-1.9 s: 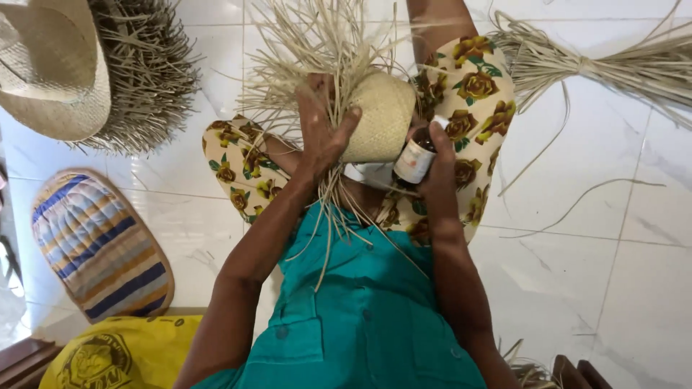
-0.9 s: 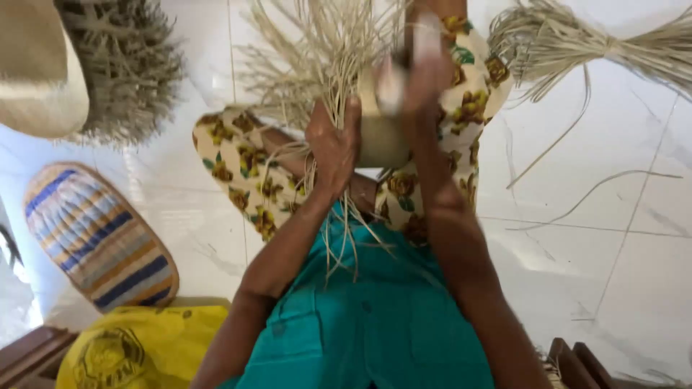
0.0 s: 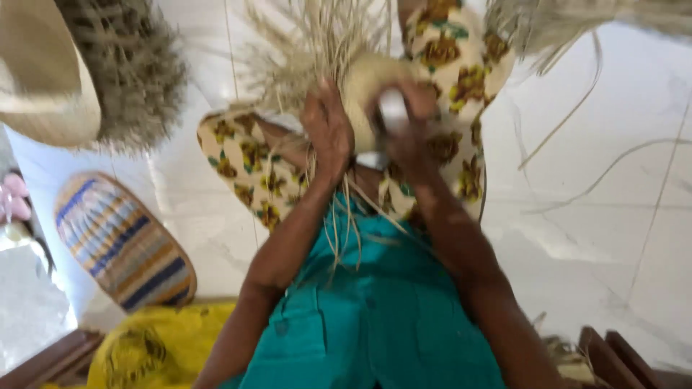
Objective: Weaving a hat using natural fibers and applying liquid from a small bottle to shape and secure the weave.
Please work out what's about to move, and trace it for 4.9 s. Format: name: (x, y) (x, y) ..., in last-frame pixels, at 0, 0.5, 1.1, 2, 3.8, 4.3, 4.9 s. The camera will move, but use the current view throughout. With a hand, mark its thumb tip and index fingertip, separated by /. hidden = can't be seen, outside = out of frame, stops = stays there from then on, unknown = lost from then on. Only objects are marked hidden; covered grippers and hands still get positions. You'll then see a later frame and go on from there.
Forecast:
partly woven straw hat: (365, 99) (360, 97) (371, 110) (361, 115) (377, 126) (395, 112) (408, 101)
small brown bottle with white cap: (389, 113) (377, 90) (389, 36) (369, 77) (406, 60) (466, 45) outside
left hand: (326, 88)/(335, 115) (323, 89)/(335, 81) (318, 100)/(331, 119) (321, 114)/(309, 92) (351, 129)/(318, 100) (323, 91)/(355, 79) (384, 143)/(366, 124)
right hand: (388, 106)/(387, 93) (395, 103)/(371, 86) outside/(395, 12) (386, 75)/(389, 48) (437, 28)/(420, 24) (483, 27)/outside outside

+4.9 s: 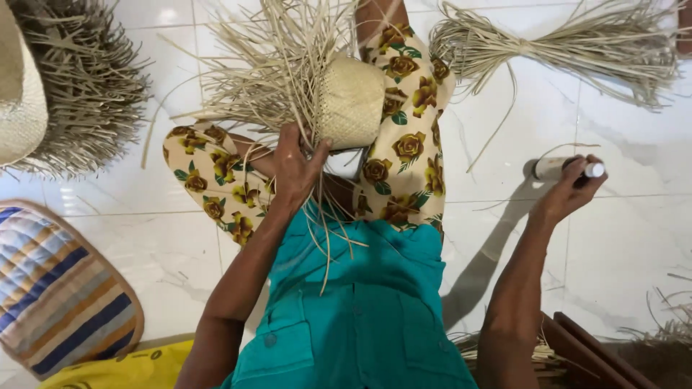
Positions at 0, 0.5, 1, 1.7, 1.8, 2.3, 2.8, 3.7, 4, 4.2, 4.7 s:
partly woven straw hat: (348, 103) (346, 113) (355, 114) (351, 100) (353, 102) (349, 117) (338, 117) (346, 122) (338, 121) (339, 120) (342, 125)
small brown bottle with white cap: (566, 170) (552, 191) (552, 180) (523, 173) stops
left hand: (327, 142)/(309, 124) (294, 87)/(287, 104) (333, 178)/(294, 117) (336, 112)/(310, 83) (338, 108)/(305, 79) (319, 88)/(296, 79) (312, 102)/(285, 85) (298, 112)/(282, 93) (323, 155)/(317, 147) (320, 153)/(309, 142) (320, 156)/(305, 145)
right hand: (582, 161)/(587, 157) (560, 182)/(569, 176) (560, 171)/(566, 163) (408, 97)/(397, 73) (395, 69)/(385, 54) (382, 70)/(377, 70) (382, 95)/(374, 80) (396, 100)/(384, 84) (354, 142)/(336, 140) (341, 161)/(321, 154) (338, 169)/(324, 157)

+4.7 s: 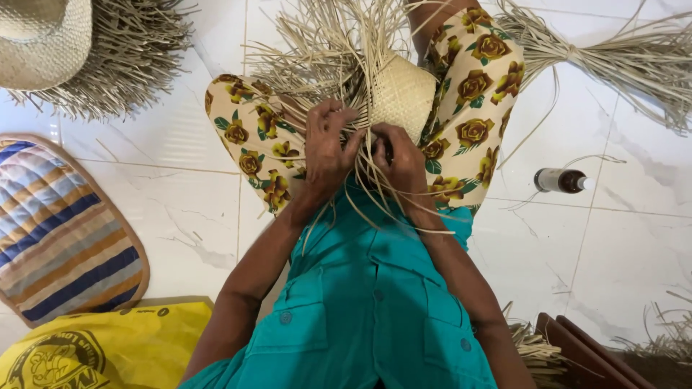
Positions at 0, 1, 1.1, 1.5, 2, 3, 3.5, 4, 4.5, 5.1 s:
left hand: (367, 126)/(355, 111) (373, 123)/(368, 99) (370, 124)/(369, 110) (365, 125)/(366, 123) (364, 125)/(361, 117) (367, 124)/(367, 117) (368, 117)/(363, 117) (373, 124)/(372, 110) (375, 119)/(365, 101) (371, 119)/(366, 106)
right hand: (380, 143)/(369, 128) (387, 130)/(375, 109) (390, 133)/(375, 118) (387, 132)/(372, 123) (378, 134)/(371, 115) (382, 122)/(381, 119) (395, 116)/(395, 119) (499, 108)/(504, 57) (404, 123)/(381, 103) (400, 119)/(382, 110)

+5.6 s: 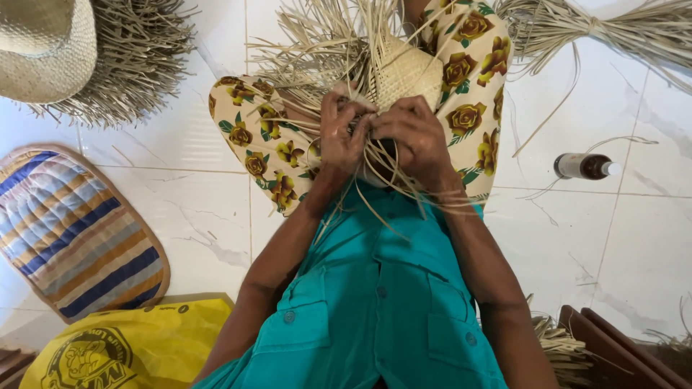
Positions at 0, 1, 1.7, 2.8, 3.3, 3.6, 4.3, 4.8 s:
left hand: (373, 114)/(373, 111) (378, 109)/(366, 91) (373, 108)/(372, 105) (373, 104)/(369, 101) (377, 100)/(376, 96) (376, 100)/(378, 99) (378, 102)/(376, 99) (375, 97)/(377, 88)
right hand: (387, 120)/(372, 133) (455, 78)/(451, 72) (399, 106)/(375, 101) (403, 90)/(403, 90) (403, 101)/(391, 95) (407, 109)/(399, 109) (391, 90)/(399, 96) (422, 87)/(402, 65)

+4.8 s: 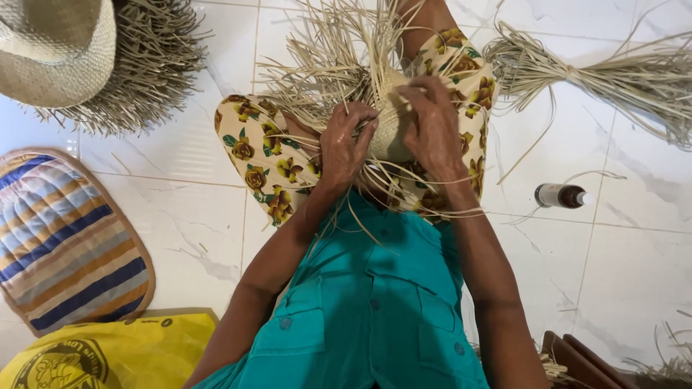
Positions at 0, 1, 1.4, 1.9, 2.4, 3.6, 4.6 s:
partly woven straw hat: (394, 111) (390, 111) (391, 112) (390, 114) (390, 118) (389, 120) (390, 127)
right hand: (414, 113)/(397, 94) (398, 107)/(396, 108) (395, 108)/(388, 105) (382, 107)/(391, 111) (420, 93)/(422, 86) (392, 107)/(390, 104) (390, 101)/(392, 101)

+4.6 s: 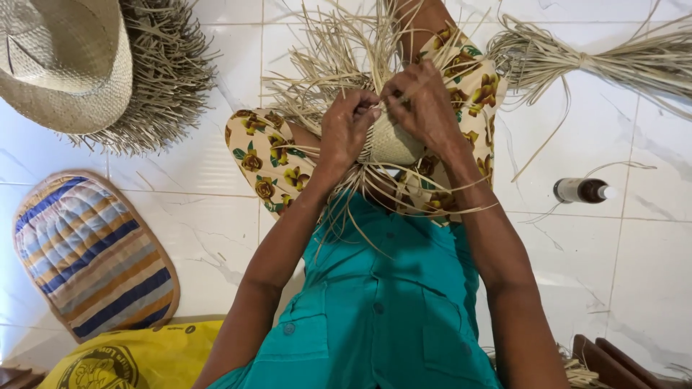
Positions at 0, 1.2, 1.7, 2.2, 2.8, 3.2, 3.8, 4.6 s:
partly woven straw hat: (391, 124) (389, 127) (388, 125) (390, 119) (389, 117) (393, 116) (369, 114) (356, 107)
left hand: (377, 110)/(376, 108) (380, 107)/(378, 109) (373, 79)/(371, 83) (374, 94)/(372, 96) (373, 155)/(379, 153) (373, 129)/(374, 123) (313, 76)/(328, 72) (346, 93)/(344, 90)
right hand: (389, 98)/(391, 98) (386, 94)/(389, 93) (390, 121)/(387, 112) (435, 119)/(434, 95) (381, 175)/(376, 187) (369, 169)/(363, 183) (364, 104)/(363, 98) (349, 97)/(352, 99)

